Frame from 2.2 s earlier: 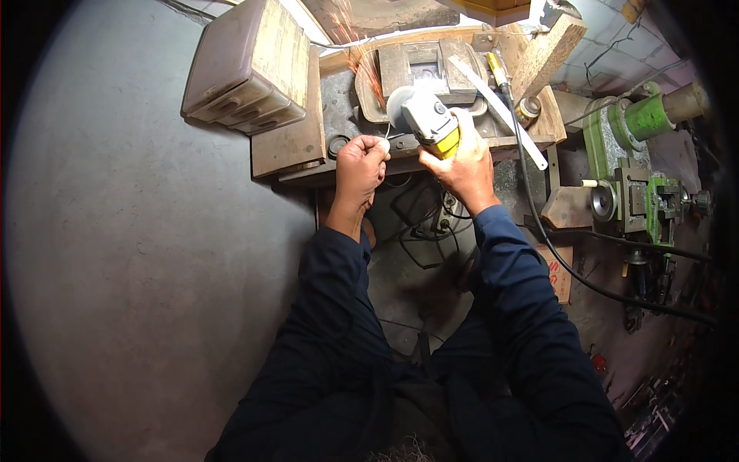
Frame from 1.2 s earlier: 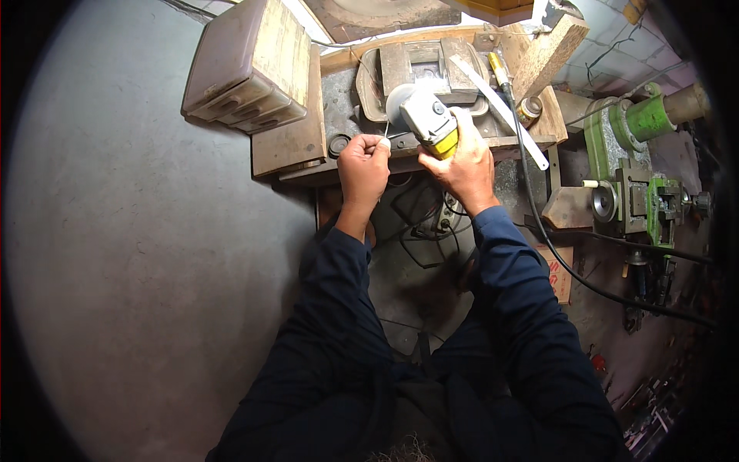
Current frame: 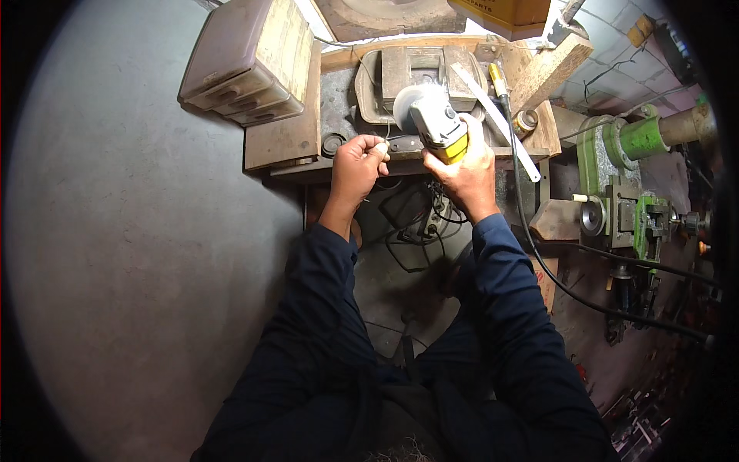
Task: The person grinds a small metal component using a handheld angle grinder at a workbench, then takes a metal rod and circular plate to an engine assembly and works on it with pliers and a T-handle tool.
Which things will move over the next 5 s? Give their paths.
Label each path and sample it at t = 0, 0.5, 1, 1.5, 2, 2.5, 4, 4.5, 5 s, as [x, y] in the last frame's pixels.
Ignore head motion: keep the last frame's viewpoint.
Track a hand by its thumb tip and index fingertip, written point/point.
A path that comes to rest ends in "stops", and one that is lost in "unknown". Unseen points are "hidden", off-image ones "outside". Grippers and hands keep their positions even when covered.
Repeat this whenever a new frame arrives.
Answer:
yellow angle grinder: [445, 133] [444, 134] [443, 135] [439, 137] [447, 134] [446, 136] [467, 129] [467, 131] [459, 134]
thin bent metal rod: [383, 143] [383, 143] [389, 144] [383, 141] [385, 140] [391, 142] [336, 147] [349, 149] [382, 145]
left hand: [384, 144]/[388, 144] [386, 146]/[388, 147] [392, 148]/[391, 146] [383, 143]/[381, 148] [387, 140]/[388, 141] [392, 145]/[394, 144] [316, 120]/[317, 123] [333, 119]/[338, 121] [385, 139]/[387, 142]

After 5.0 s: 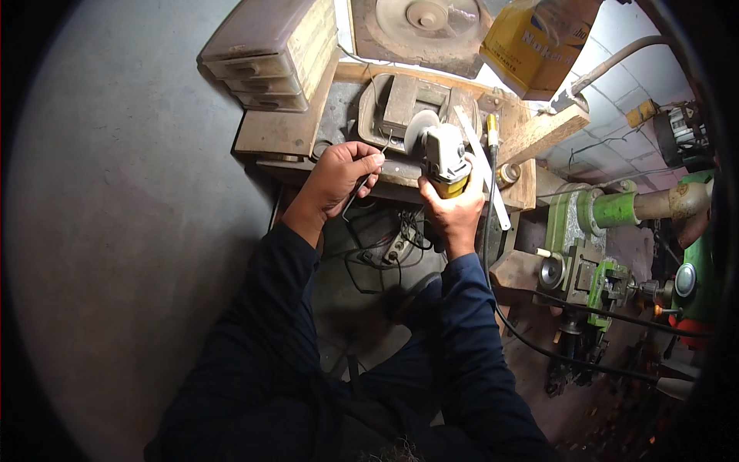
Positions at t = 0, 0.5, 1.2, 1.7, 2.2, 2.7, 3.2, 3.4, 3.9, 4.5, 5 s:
yellow angle grinder: [448, 169] [440, 169] [434, 169] [430, 169] [453, 167] [457, 168] [451, 169] [443, 170] [439, 170] stops
thin bent metal rod: [375, 162] [379, 159] [381, 160] [379, 155] [376, 157] [376, 157] [373, 155] [374, 156] [382, 157] [382, 155] [372, 142]
left hand: [380, 156]/[381, 159] [380, 160]/[378, 161] [381, 164]/[378, 165] [377, 157]/[372, 160] [379, 153]/[379, 155] [377, 155]/[379, 160] [374, 154]/[376, 159] [376, 156]/[377, 159] [380, 161]/[380, 164] [377, 157]/[374, 155] [366, 148]/[366, 143]
right hand: [425, 178]/[461, 156] [421, 180]/[456, 155] [415, 181]/[450, 155] [410, 184]/[445, 156] [429, 174]/[468, 155] [432, 173]/[473, 154] [426, 176]/[464, 155] [422, 179]/[455, 155] [417, 182]/[449, 156] stops

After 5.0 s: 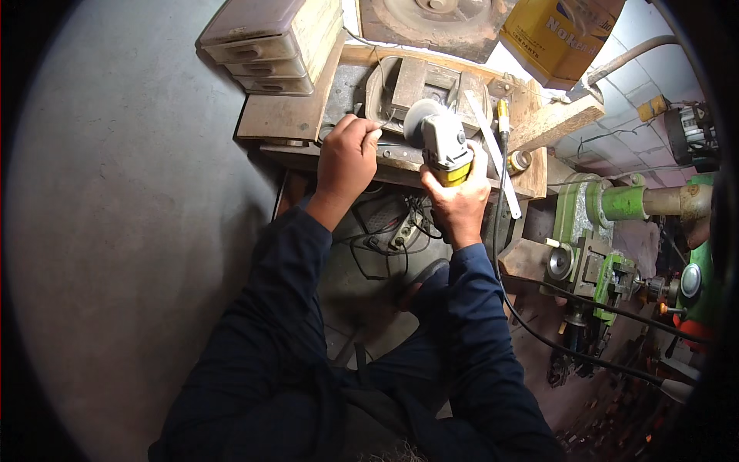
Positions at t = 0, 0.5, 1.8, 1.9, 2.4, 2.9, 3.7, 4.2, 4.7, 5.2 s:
yellow angle grinder: [449, 155] [465, 154] [453, 157] [452, 157] [452, 156] [450, 158] [457, 157] [453, 158] stops
thin bent metal rod: [382, 127] [375, 137] [388, 161] [388, 161] [392, 161] [388, 137] [395, 141] stops
left hand: [376, 133]/[376, 128] [381, 128]/[382, 129] [388, 142]/[391, 148] [391, 142]/[392, 149] [397, 145]/[397, 148] [383, 137]/[382, 133] [391, 147]/[390, 142] stops
right hand: [428, 167]/[463, 143] [441, 160]/[480, 142] unknown

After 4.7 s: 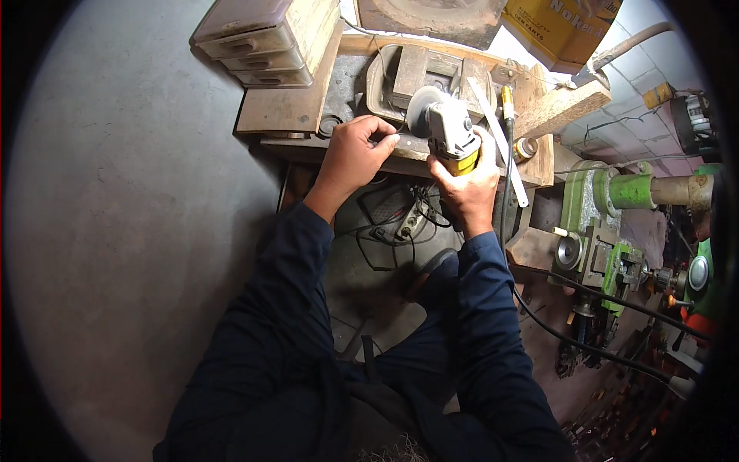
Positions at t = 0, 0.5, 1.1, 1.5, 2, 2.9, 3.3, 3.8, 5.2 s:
thin bent metal rod: [396, 133] [397, 135] [389, 143] [386, 152] [387, 152] [389, 156] [389, 154] [390, 156] [358, 99]
left hand: [395, 137]/[391, 131] [397, 138]/[392, 133] [393, 139]/[389, 139] [395, 136]/[392, 138] [396, 138]/[393, 139] [398, 140]/[394, 140] [396, 136]/[394, 137] [398, 138]/[395, 138] [363, 103]/[350, 106]

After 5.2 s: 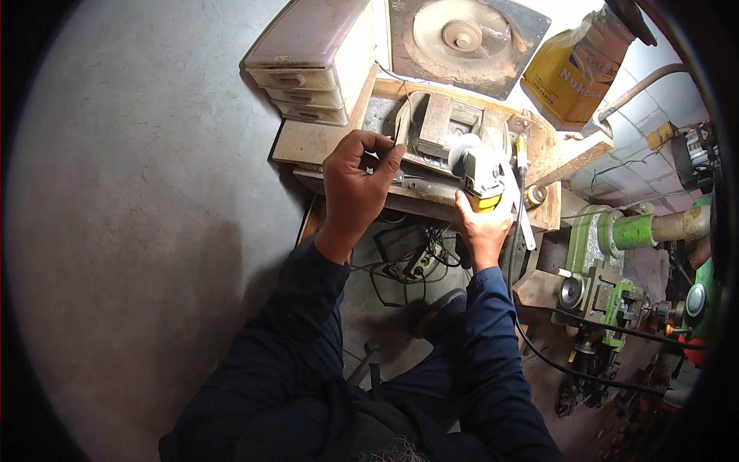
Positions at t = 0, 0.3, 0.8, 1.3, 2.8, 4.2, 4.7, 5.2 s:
thin bent metal rod: [396, 144] [404, 147] [413, 189] [410, 196] [410, 174] [414, 168] [403, 183] [401, 178]
left hand: [401, 149]/[389, 151] [406, 153]/[397, 154] [417, 169]/[418, 174] [419, 176]/[421, 180] [413, 173]/[413, 173] [415, 168]/[410, 170] [414, 166]/[415, 168] [408, 166]/[410, 168]

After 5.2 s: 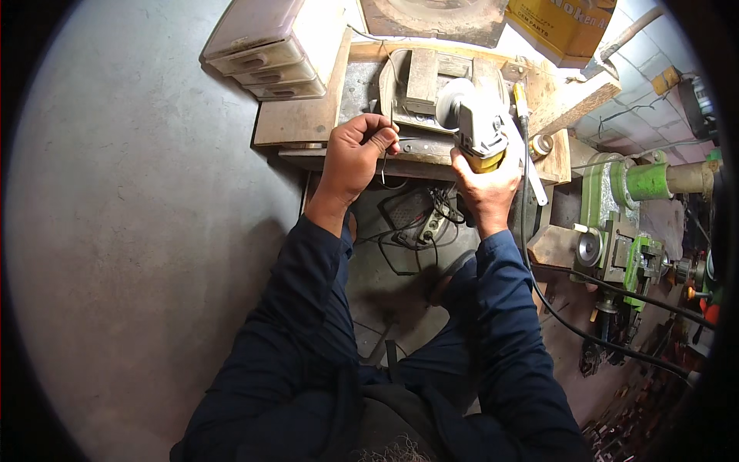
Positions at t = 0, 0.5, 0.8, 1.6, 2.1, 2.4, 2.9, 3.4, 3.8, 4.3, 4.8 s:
yellow angle grinder: [483, 143] [469, 145] [465, 146] [465, 147] [474, 144] [487, 142] [487, 166] [495, 163] [483, 148] [476, 104] [461, 90]
thin bent metal rod: [387, 143] [397, 131] [402, 130] [406, 133] [396, 129] [393, 132] [423, 152] [446, 177] [429, 156] [384, 129] hidden
left hand: [393, 130]/[395, 131] [394, 131]/[394, 132] [398, 133]/[395, 132] [404, 136]/[399, 135] [400, 133]/[394, 135] [396, 131]/[393, 131] [425, 161]/[428, 171] [446, 184]/[448, 192] [432, 160]/[430, 160] [389, 131]/[394, 137] [381, 122]/[387, 146]
right hand: [458, 148]/[497, 127] [446, 157]/[483, 127] [444, 161]/[479, 129] [442, 160]/[479, 128] [448, 155]/[486, 127] [461, 147]/[503, 127] [501, 137]/[505, 133] [515, 137]/[513, 133] [479, 137]/[478, 127] [471, 101]/[475, 90] [448, 91]/[472, 97]

